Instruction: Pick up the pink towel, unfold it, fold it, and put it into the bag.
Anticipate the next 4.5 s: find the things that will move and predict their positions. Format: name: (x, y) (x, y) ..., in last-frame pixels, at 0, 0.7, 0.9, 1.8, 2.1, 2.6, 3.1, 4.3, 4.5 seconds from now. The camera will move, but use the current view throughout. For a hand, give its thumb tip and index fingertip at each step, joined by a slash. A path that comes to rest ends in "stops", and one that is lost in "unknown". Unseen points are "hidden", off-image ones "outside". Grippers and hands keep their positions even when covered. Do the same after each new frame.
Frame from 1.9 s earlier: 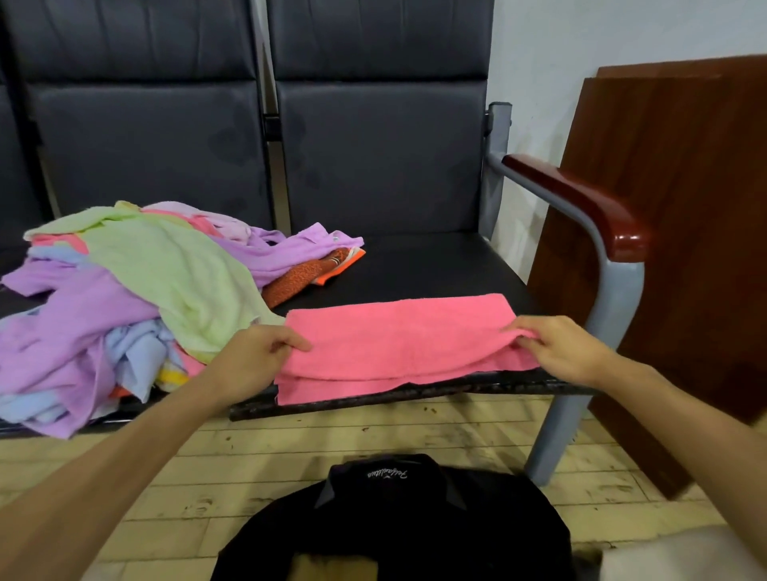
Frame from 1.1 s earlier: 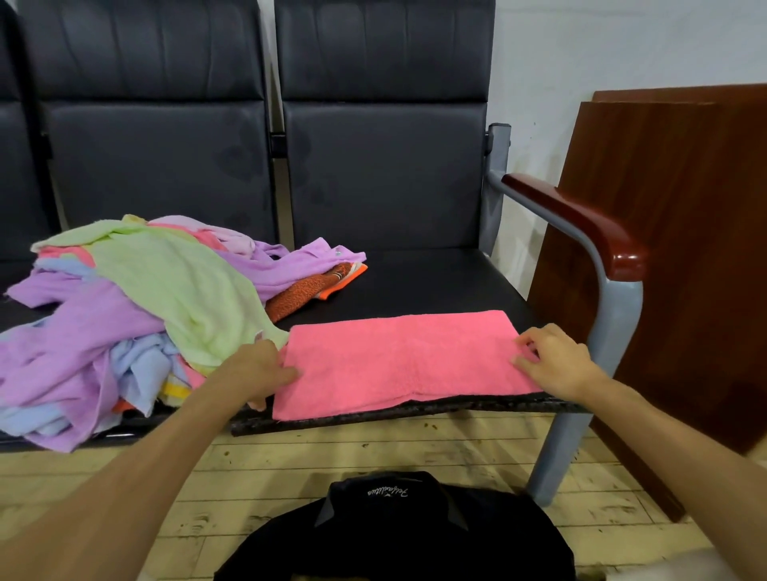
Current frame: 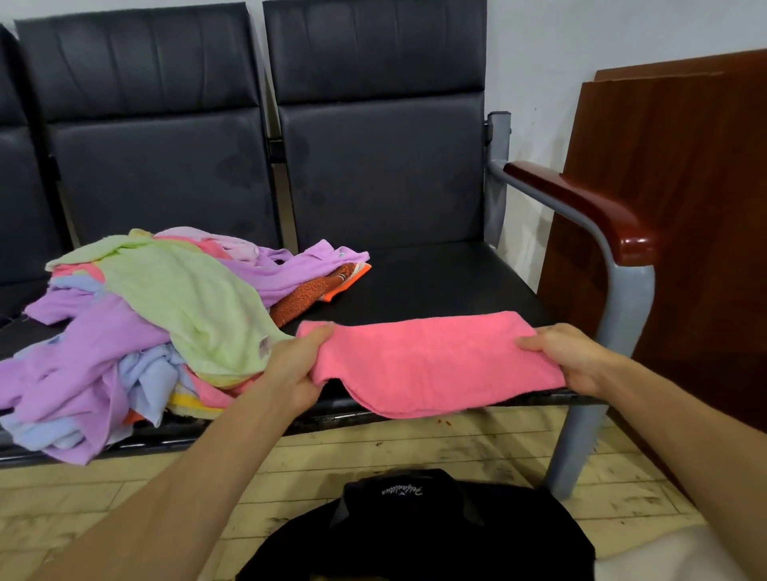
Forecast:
pink towel: (429, 363) (513, 364) (495, 363) (406, 366) (384, 408) (409, 555) outside outside outside
left hand: (337, 333)/(327, 338) (501, 319)/(512, 335) (521, 331)/(532, 339) (349, 365)/(363, 365) (343, 382)/(378, 396) (377, 505)/(382, 502) outside (384, 501)/(393, 499) (332, 451)/(341, 445)
right hand: (515, 346)/(515, 350) (530, 335)/(521, 342) (529, 333)/(520, 345) (424, 309)/(428, 309) (431, 330)/(416, 334) (457, 493)/(445, 500) outside (453, 519)/(445, 525) (397, 451)/(383, 454)

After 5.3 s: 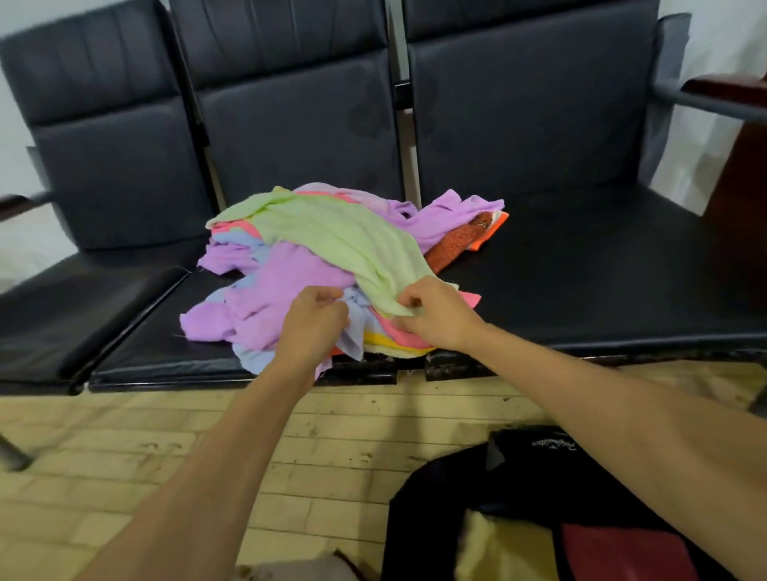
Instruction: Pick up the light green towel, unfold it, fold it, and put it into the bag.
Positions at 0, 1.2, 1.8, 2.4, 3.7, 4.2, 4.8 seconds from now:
light green towel: (348, 240) (401, 259) (453, 266) (453, 292) (492, 339) (511, 372) (526, 360)
left hand: (339, 311)/(342, 297) (496, 276)/(463, 266) (578, 315)/(594, 277) (531, 326)/(545, 329) (521, 274)/(544, 290) (511, 308)/(517, 311) (448, 298)/(460, 302)
right hand: (392, 326)/(413, 322) (602, 258)/(576, 292) (597, 277)/(566, 304) (602, 275)/(565, 295) (579, 330)/(556, 336) (612, 288)/(581, 303) (727, 241)/(715, 252)

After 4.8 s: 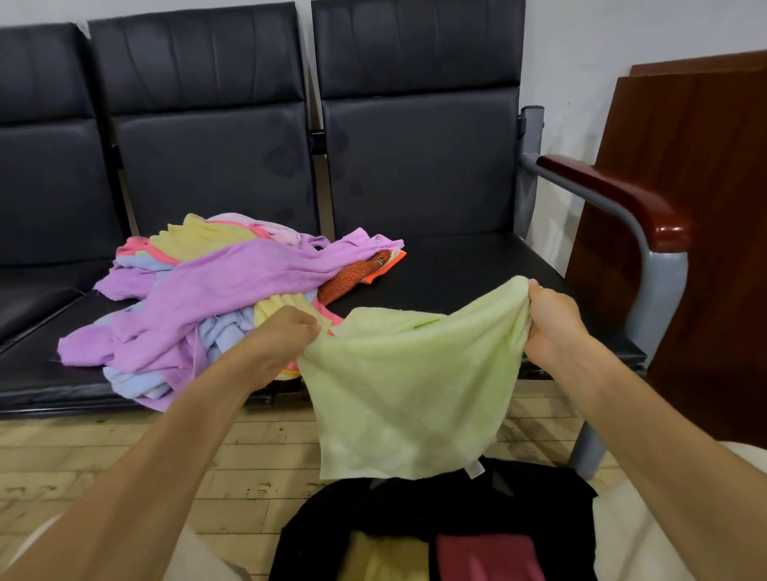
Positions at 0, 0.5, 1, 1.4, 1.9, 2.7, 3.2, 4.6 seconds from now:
light green towel: (413, 383) (419, 385) (397, 362) (392, 366) (415, 273) (439, 261) (459, 264) (443, 336)
left hand: (314, 325)/(326, 329) (310, 298)/(323, 306) (252, 256)/(275, 259) (265, 259)/(293, 262) (205, 83)/(243, 106) (207, 55)/(218, 46) (290, 120)/(294, 106) (376, 330)/(378, 312)
right hand: (520, 284)/(513, 292) (530, 277)/(519, 292) (514, 269)/(495, 281) (483, 289)/(483, 256) (594, 90)/(599, 84) (644, 66)/(637, 22) (617, 74)/(626, 71) (510, 316)/(494, 310)

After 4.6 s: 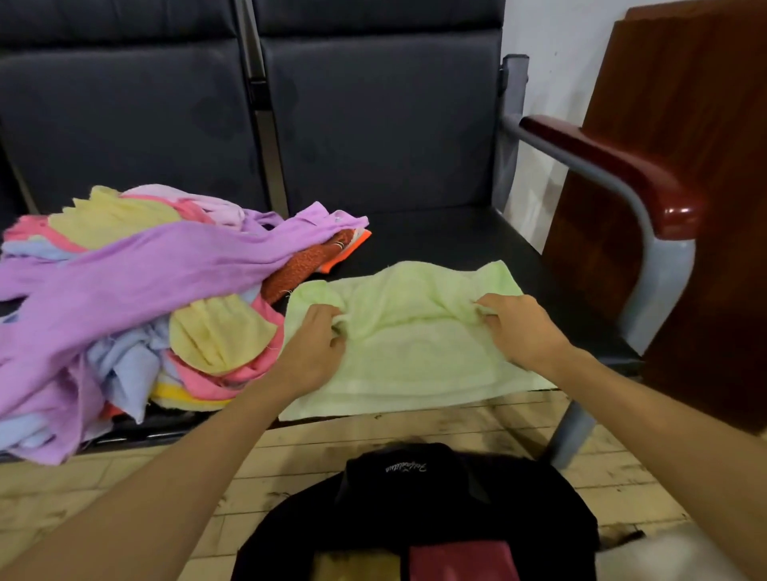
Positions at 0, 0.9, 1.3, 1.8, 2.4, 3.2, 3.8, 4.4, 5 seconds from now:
light green towel: (413, 339) (422, 367) (423, 362) (415, 354) (430, 362) (475, 363) (517, 376) (457, 380) (440, 434)
left hand: (333, 335)/(336, 313) (283, 339)/(287, 357) (319, 366)/(298, 387) (315, 343)/(270, 340) (337, 346)/(337, 345) (402, 277)/(409, 274) (519, 312)/(529, 323) (405, 369)/(420, 350) (381, 397)/(416, 409)
right hand: (491, 313)/(472, 305) (551, 308)/(534, 296) (534, 348)/(546, 363) (519, 320)/(554, 330) (521, 335)/(527, 333) (522, 312)/(510, 319) (530, 296)/(507, 324) (485, 323)/(490, 336) (458, 338)/(434, 328)

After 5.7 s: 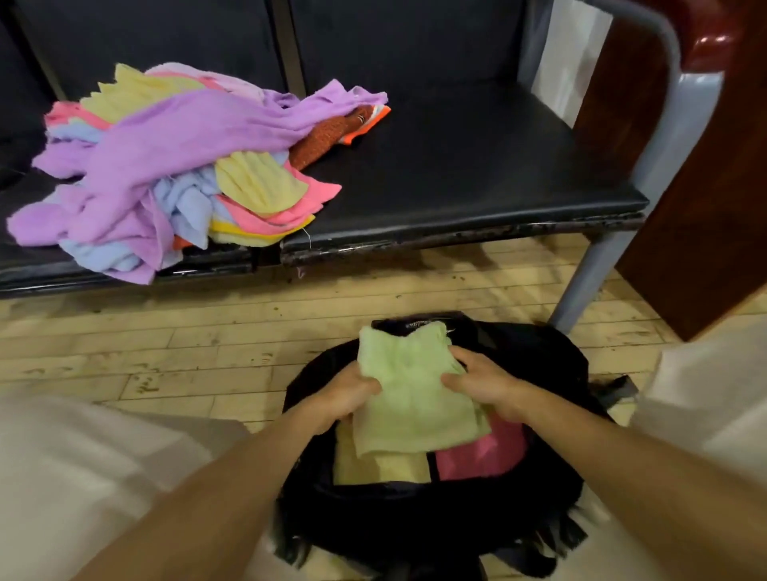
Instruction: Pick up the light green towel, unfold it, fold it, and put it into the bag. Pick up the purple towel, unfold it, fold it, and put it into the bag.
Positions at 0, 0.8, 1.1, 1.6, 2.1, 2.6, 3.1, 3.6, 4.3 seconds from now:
light green towel: (411, 391) (380, 434) (380, 430) (377, 402) stops
purple towel: (186, 129) (186, 129) (186, 129) (186, 129) (186, 129) (184, 149) (290, 198) (393, 192) (415, 222)
left hand: (382, 383)/(393, 371) (350, 423)/(335, 416) (351, 409)/(343, 407) (318, 295)/(332, 292) (143, 201)/(141, 174) (107, 190)/(117, 186) (220, 146)/(213, 152) (318, 166)/(318, 157) (397, 180)/(404, 184)
right hand: (439, 378)/(432, 352) (405, 434)/(413, 414) (411, 420)/(412, 410) (377, 277)/(372, 276) (249, 165)/(246, 159) (214, 195)/(218, 178) (272, 120)/(255, 145) (380, 114)/(380, 128) (446, 166)/(423, 173)

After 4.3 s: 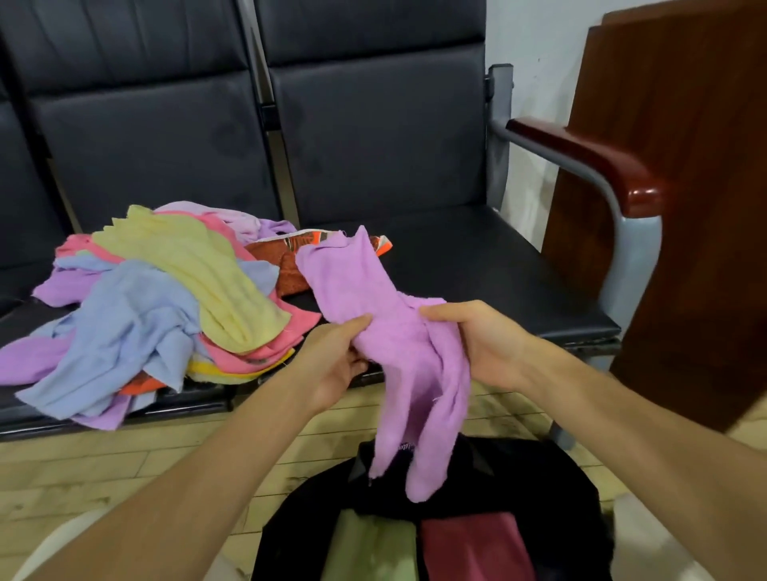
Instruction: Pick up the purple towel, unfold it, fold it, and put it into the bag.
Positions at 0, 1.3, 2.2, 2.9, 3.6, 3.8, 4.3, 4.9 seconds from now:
purple towel: (398, 341) (377, 408) (375, 405) (364, 366) (375, 384) (385, 382) (391, 368) (385, 265)
left hand: (373, 319)/(380, 320) (315, 374)/(337, 346) (251, 294)/(270, 307) (230, 289)/(243, 294) (212, 296)/(225, 303) (218, 313)/(232, 312) (231, 272)/(254, 275) (60, 10)/(106, 26)
right hand: (417, 312)/(397, 313) (393, 359)/(378, 352) (416, 397)/(417, 402) (457, 300)/(470, 277) (470, 283)/(463, 285) (486, 275)/(488, 259) (509, 237)/(493, 227) outside

